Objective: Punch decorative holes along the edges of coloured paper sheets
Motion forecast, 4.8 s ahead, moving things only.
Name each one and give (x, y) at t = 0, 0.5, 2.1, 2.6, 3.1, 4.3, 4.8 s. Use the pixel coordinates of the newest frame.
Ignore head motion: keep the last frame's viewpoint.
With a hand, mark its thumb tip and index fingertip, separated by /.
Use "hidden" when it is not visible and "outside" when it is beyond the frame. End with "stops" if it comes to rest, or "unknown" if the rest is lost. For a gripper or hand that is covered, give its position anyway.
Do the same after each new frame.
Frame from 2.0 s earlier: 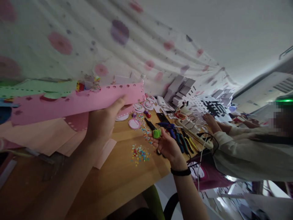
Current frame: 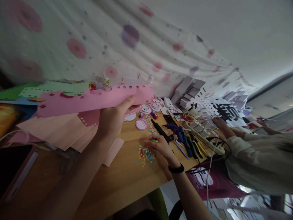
pink perforated paper sheet: (98, 100) hidden (112, 167) (109, 164) hidden (108, 170) (112, 164)
small green craft punch: (155, 141) (151, 131) (151, 155) (142, 157) (141, 157) (141, 162) (143, 158)
right hand: (144, 141)/(146, 143) (152, 127)/(149, 125) (151, 164)/(145, 152) (140, 161)/(138, 161) (135, 165)/(138, 157) (137, 167)/(139, 164) (140, 163)/(139, 155)

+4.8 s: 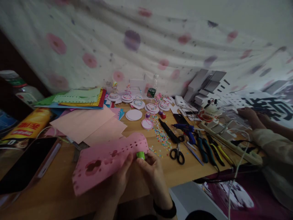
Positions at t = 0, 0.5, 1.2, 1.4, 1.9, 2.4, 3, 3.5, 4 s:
pink perforated paper sheet: (111, 158) (114, 155) (113, 157) (111, 159) (117, 153) (118, 153) (119, 154) (125, 150) (123, 154)
small green craft punch: (141, 155) (137, 157) (137, 159) (136, 160) (139, 157) (139, 159) stops
left hand: (131, 152)/(131, 146) (130, 149)/(134, 147) (145, 161)/(143, 162) (143, 160)/(141, 162) (126, 148)/(132, 146) unknown
right hand: (136, 160)/(137, 153) (133, 163)/(135, 156) (133, 162)/(137, 162) (132, 164)/(135, 165) (136, 162)/(137, 157) (136, 160)/(137, 160) (134, 163)/(137, 164) (135, 161)/(135, 157) (134, 165)/(140, 170)

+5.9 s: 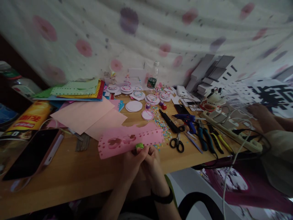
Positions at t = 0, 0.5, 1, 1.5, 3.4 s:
pink perforated paper sheet: (130, 140) (136, 136) (137, 136) (136, 137) (142, 135)
left hand: (146, 147)/(143, 147) (133, 138)/(132, 137) (134, 138)/(132, 137) (146, 146)/(144, 147) (141, 144)/(141, 141)
right hand: (136, 151)/(140, 153) (138, 150)/(140, 146) (137, 149)/(138, 149) (134, 150)/(138, 156) (139, 147)/(138, 150)

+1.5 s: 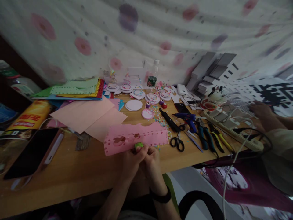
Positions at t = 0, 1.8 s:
pink perforated paper sheet: (136, 136) (142, 134)
left hand: (146, 144)/(144, 146) (141, 142)/(141, 140)
right hand: (134, 149)/(138, 155) (139, 146)/(138, 149)

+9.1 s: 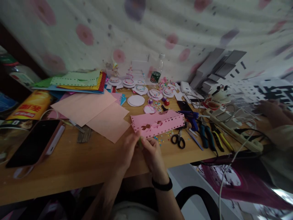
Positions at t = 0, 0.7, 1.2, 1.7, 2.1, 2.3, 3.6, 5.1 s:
pink perforated paper sheet: (158, 123) (143, 114) (82, 55) (90, 76) stops
small green craft punch: hidden (151, 138) (158, 135) (160, 131) (158, 131) (155, 128) (167, 132) (153, 138)
left hand: (143, 132)/(143, 138) (125, 114)/(129, 112) (66, 58)/(72, 67) unknown

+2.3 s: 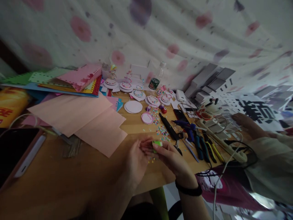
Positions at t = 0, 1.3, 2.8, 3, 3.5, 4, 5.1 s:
small green craft punch: (157, 144) (169, 147) (154, 154) (151, 155) (160, 150) (161, 145) (166, 144)
left hand: (140, 140)/(148, 137) (134, 135)/(144, 129) (129, 135)/(142, 130) (130, 135)/(143, 131) (130, 137)/(141, 131) (143, 144)/(146, 140) (145, 145)/(144, 138)
right hand: (153, 146)/(146, 145) (155, 143)/(159, 144) (140, 152)/(141, 155) (136, 154)/(137, 153) (146, 146)/(149, 148) (149, 141)/(153, 144) (153, 140)/(157, 146)

